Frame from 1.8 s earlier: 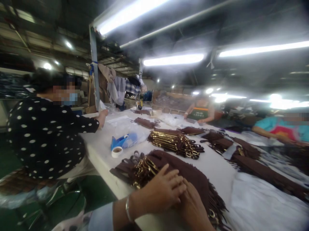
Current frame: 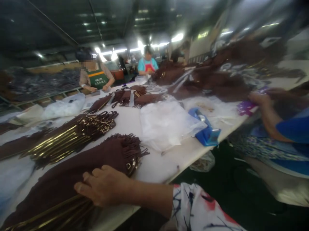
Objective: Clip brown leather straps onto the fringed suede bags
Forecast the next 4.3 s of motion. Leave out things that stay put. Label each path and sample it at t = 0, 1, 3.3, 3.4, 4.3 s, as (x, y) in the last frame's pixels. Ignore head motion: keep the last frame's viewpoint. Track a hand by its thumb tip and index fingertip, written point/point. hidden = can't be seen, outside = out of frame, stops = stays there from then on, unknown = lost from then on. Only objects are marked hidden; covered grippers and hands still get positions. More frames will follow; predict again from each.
stack of brown fringed suede bags: (72, 180) (83, 180) (82, 171) stops
right hand: (86, 196)/(82, 187) (92, 205)/(77, 187) (176, 152)/(173, 153) (186, 146)/(183, 149) (180, 146)/(174, 140)

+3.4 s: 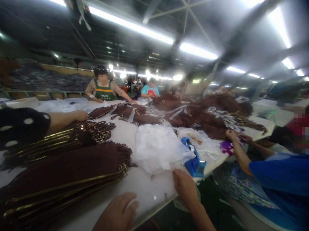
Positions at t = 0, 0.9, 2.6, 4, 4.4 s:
small translucent plastic bag: hidden (164, 161) outside outside outside
right hand: (175, 173)/(172, 175) (169, 172)/(164, 164) unknown

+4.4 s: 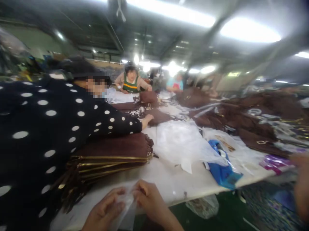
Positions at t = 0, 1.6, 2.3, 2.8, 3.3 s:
stack of brown fringed suede bags: (111, 156) (111, 156) (112, 150) (111, 146) (110, 142)
small translucent plastic bag: (126, 209) hidden hidden hidden (107, 163)
left hand: (123, 202)/(125, 198) (86, 199)/(91, 200) unknown

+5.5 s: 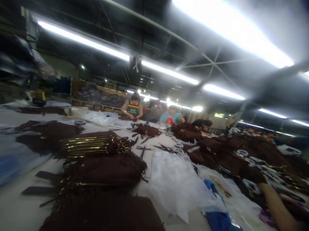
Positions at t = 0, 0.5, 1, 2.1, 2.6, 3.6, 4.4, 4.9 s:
stack of brown fringed suede bags: hidden hidden (96, 224) (101, 213) stops

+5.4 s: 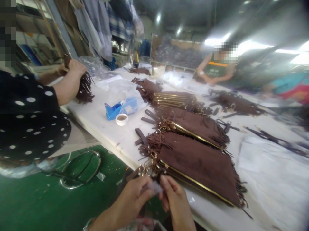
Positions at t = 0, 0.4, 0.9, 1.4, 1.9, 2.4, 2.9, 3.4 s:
small translucent plastic bag: (154, 189) (143, 193) (142, 192) (144, 191) (144, 190) (146, 190) (149, 192) (150, 197)
left hand: (154, 190)/(155, 195) (145, 195)/(143, 197) (143, 194)/(140, 200) (142, 194)/(143, 198) (143, 192)/(142, 199) (144, 194)/(143, 199) (148, 196)/(148, 194) (155, 194)/(153, 192)
right hand: (162, 177)/(158, 185) (157, 179)/(161, 190) (157, 181)/(159, 189) (157, 180)/(160, 189) (157, 180)/(161, 191) (158, 182)/(161, 191) stops

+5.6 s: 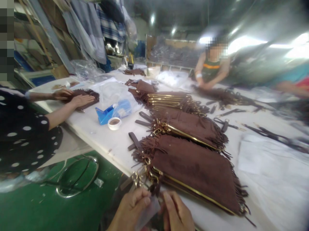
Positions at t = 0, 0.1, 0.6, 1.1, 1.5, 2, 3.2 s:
small translucent plastic bag: (149, 210) (149, 210) (140, 218) (140, 213) (141, 209) (144, 217) (141, 219)
left hand: (151, 199)/(151, 206) (149, 199)/(150, 205) (143, 206)/(143, 214) (141, 209)/(137, 213) (143, 206)/(139, 209) (148, 213)/(143, 216) (147, 204)/(142, 211)

